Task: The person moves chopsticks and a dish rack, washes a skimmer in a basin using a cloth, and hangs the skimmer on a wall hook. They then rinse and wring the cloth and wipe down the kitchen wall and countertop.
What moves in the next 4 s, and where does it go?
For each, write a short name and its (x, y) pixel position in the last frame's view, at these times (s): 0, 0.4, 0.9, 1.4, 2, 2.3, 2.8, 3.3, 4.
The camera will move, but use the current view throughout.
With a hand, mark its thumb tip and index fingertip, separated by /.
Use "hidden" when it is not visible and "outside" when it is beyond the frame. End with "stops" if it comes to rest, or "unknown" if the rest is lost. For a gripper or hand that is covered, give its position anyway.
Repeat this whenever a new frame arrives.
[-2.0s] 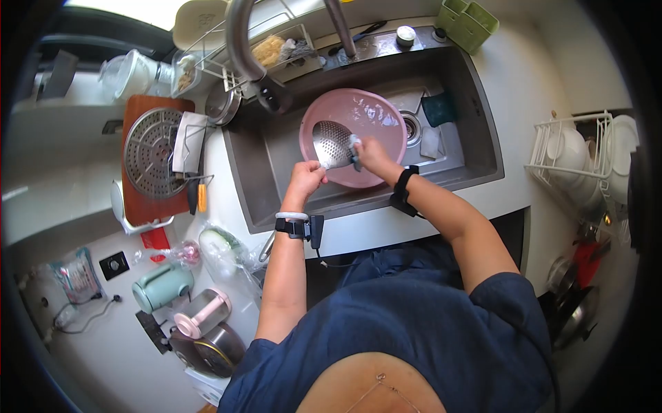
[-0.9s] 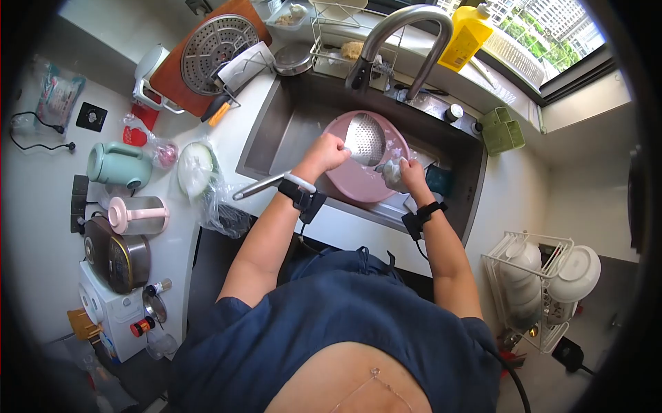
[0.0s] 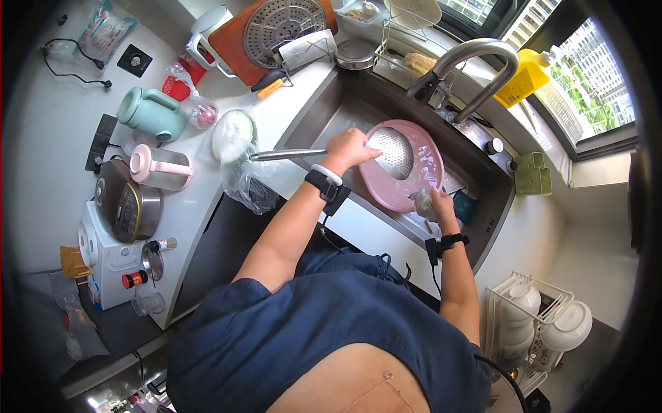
perforated steel skimmer: (391, 153) (339, 107) (313, 100) (370, 129) (431, 180) (457, 201) (481, 257) (469, 330) outside
white and blue dishcloth: (425, 203) (414, 193) (404, 177) (409, 197) (422, 215) (425, 224) (425, 218) stops
left hand: (378, 152)/(358, 153) (329, 123)/(316, 139) (302, 115)/(294, 132) (353, 133)/(337, 142) (410, 180)/(395, 182) (438, 200)/(423, 199) (463, 249)/(463, 237) (469, 318)/(472, 317) outside
right hand: (432, 188)/(429, 197) (417, 177)/(418, 187) (400, 156)/(404, 168) (411, 186)/(421, 194) (439, 229)/(443, 230) (440, 232)/(445, 232) (464, 264)/(505, 242) (453, 322)/(469, 330) outside

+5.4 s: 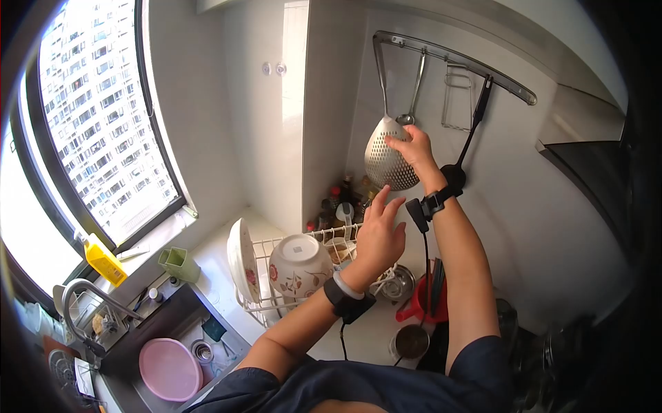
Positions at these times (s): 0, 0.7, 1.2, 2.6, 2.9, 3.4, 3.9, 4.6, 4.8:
perforated steel skimmer: (390, 154) (379, 154) (371, 146) (349, 149) stops
white sponge: (222, 346) (222, 346) (222, 346) (222, 346) (222, 346) (222, 346) (221, 344) (163, 337) (150, 336)
left hand: (402, 225)/(403, 201) (385, 231)/(384, 207) (375, 226)/(373, 205) (108, 333)/(103, 324) (100, 337)/(96, 328) (124, 338)/(120, 332) (135, 351)/(132, 346) (159, 346)/(156, 341) (151, 340)/(149, 335)
right hand: (387, 138)/(395, 133) (378, 139)/(383, 138) (378, 152)/(384, 142) (117, 324)/(114, 317) (135, 338)/(136, 335) (210, 351)/(218, 349) (216, 350)/(215, 338) (165, 337)/(165, 331) (149, 336)/(145, 324)

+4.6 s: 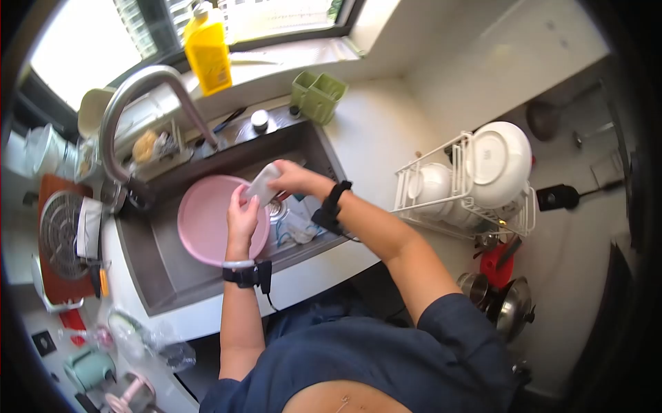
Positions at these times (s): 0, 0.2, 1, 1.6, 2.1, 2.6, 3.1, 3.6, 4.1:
white sponge: (263, 184) (252, 181) (250, 189) (282, 126) (414, 66) (425, 102) (431, 127) (435, 144) hidden
left hand: (257, 197)/(250, 188) (252, 187)/(245, 178) (249, 194)/(247, 188) (265, 140)/(268, 120) (408, 76)/(410, 61) (379, 109)/(381, 105) (391, 117)/(394, 116) (379, 116)/(381, 115) (367, 117)/(370, 115)
right hand: (268, 185)/(265, 175) (256, 182)/(251, 160) (249, 185)/(248, 181) (288, 119)/(286, 121) (410, 60)/(416, 67) (411, 117)/(418, 122) (437, 162)/(441, 169) (416, 138)/(429, 142) (418, 127)/(424, 131)

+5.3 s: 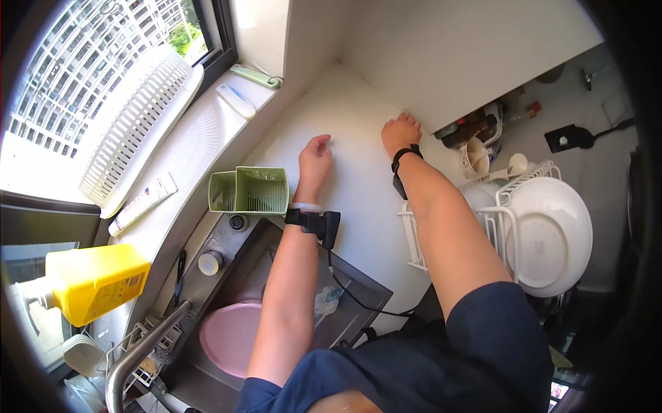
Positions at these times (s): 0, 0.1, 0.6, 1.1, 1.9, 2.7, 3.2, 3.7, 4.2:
white sponge: (408, 116) (397, 108) (342, 72) (329, 76) (338, 70) (284, 135) (373, 103) (375, 104) hidden
left hand: (326, 149)/(327, 136) (327, 151)/(327, 137) (330, 154)/(329, 138) (331, 153)/(330, 137) (328, 157)/(329, 142) (337, 188)/(341, 170) (332, 187)/(337, 173) (325, 185)/(333, 169) (323, 184)/(333, 169)
right hand: (392, 122)/(403, 118) (388, 116)/(398, 111) (343, 79)/(344, 67) (333, 91)/(326, 76) (344, 76)/(340, 64) (297, 132)/(283, 125) (376, 106)/(378, 92) (356, 109)/(373, 95) (327, 136)/(331, 114)

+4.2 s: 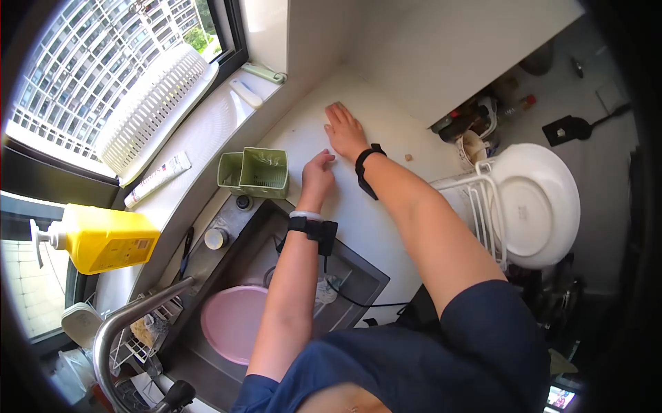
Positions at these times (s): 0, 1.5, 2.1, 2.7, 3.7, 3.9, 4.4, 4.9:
white sponge: hidden (375, 117) (411, 120) hidden (378, 93) (353, 75) (337, 68) (349, 62)
right hand: (327, 128)/(331, 108) (354, 122)/(375, 112) (386, 109)/(422, 123) (335, 79)/(363, 79) (379, 106)/(382, 99) (356, 84)/(358, 78) (339, 77)/(339, 69) (352, 65)/(353, 59)

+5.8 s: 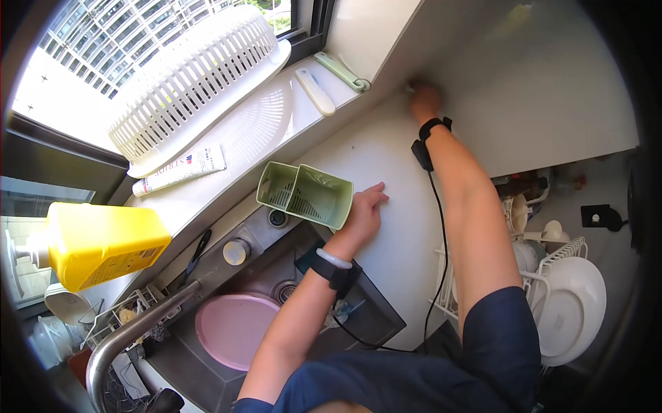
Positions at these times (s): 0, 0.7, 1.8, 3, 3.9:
white and blue dishcloth: (340, 312) (340, 312) (340, 312) (340, 312) (325, 317)
white sponge: (412, 89) (356, 151) (376, 282) (267, 365) (262, 378)
left hand: (375, 206)/(386, 199) (373, 207)/(385, 202) (358, 309)/(365, 301) (240, 386)/(240, 378) (244, 368)/(245, 359)
right hand: (414, 95)/(412, 89) (358, 139)/(343, 134) (378, 250)/(361, 244) (266, 343)/(264, 336) (321, 325)/(320, 319)

